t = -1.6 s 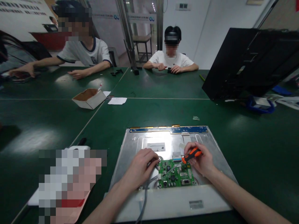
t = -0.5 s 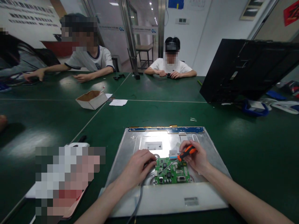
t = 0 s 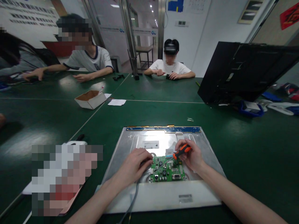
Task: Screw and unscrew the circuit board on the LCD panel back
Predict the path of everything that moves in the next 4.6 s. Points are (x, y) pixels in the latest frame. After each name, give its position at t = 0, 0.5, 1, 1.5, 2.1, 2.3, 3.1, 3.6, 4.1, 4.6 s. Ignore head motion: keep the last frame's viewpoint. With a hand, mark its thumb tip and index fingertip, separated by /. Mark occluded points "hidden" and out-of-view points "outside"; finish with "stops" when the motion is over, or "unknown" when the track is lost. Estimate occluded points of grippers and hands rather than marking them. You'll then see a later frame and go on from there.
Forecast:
orange and black screwdriver: (179, 153) (179, 153) (179, 153) (178, 154) (178, 153) (178, 153) (177, 153) (178, 147) (167, 132) (156, 142)
left hand: (150, 160)/(152, 162) (150, 160)/(152, 163) (148, 158)/(152, 158) (152, 158)/(154, 161) (151, 157)/(156, 159) (151, 158)/(157, 159) (151, 157)/(157, 158) (152, 158)/(156, 158) (153, 160)/(155, 160) (152, 159)/(154, 162)
right hand: (184, 139)/(177, 151) (184, 138)/(178, 150) (184, 139)/(177, 150) (183, 138)/(177, 151) (183, 138)/(176, 150) (183, 138)/(176, 151) (183, 138)/(176, 151) (186, 132)/(179, 145) (155, 138)/(158, 138) (152, 152)/(149, 140)

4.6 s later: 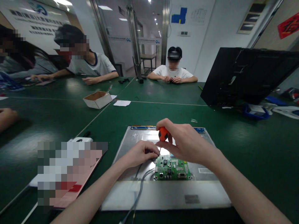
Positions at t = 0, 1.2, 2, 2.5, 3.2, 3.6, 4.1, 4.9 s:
right hand: (159, 145)/(156, 133) (156, 143)/(153, 133) (155, 143)/(154, 138) (158, 142)/(156, 137) (161, 143)/(160, 139) stops

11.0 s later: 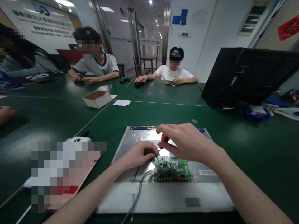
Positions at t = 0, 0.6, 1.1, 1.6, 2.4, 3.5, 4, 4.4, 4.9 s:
right hand: (162, 142)/(160, 138) (161, 146)/(158, 139) (161, 147)/(161, 142) (159, 145)/(162, 140) (162, 143)/(160, 139) (165, 144)/(161, 138) (168, 145)/(162, 139) (167, 147)/(162, 140) (162, 147)/(161, 137)

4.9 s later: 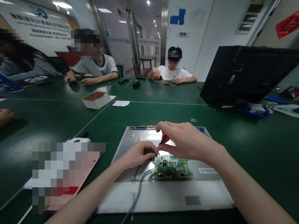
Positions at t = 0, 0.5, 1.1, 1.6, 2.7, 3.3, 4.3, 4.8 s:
right hand: (161, 146)/(160, 136) (162, 146)/(158, 135) (165, 146)/(159, 137) (162, 145)/(161, 137) (156, 141)/(159, 136) (156, 141)/(162, 141) (158, 144)/(161, 139) (162, 143)/(158, 137)

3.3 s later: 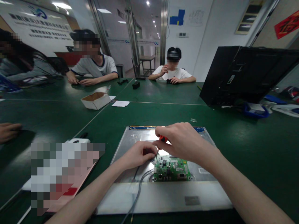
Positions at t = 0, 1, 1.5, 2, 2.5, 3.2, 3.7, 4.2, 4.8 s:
right hand: (156, 141)/(162, 141) (158, 145)/(160, 139) (161, 144)/(158, 138) (160, 143)/(160, 140) (157, 143)/(160, 140) (156, 144)/(159, 141) (155, 149)/(160, 143) (156, 147)/(159, 141) (159, 144)/(160, 140)

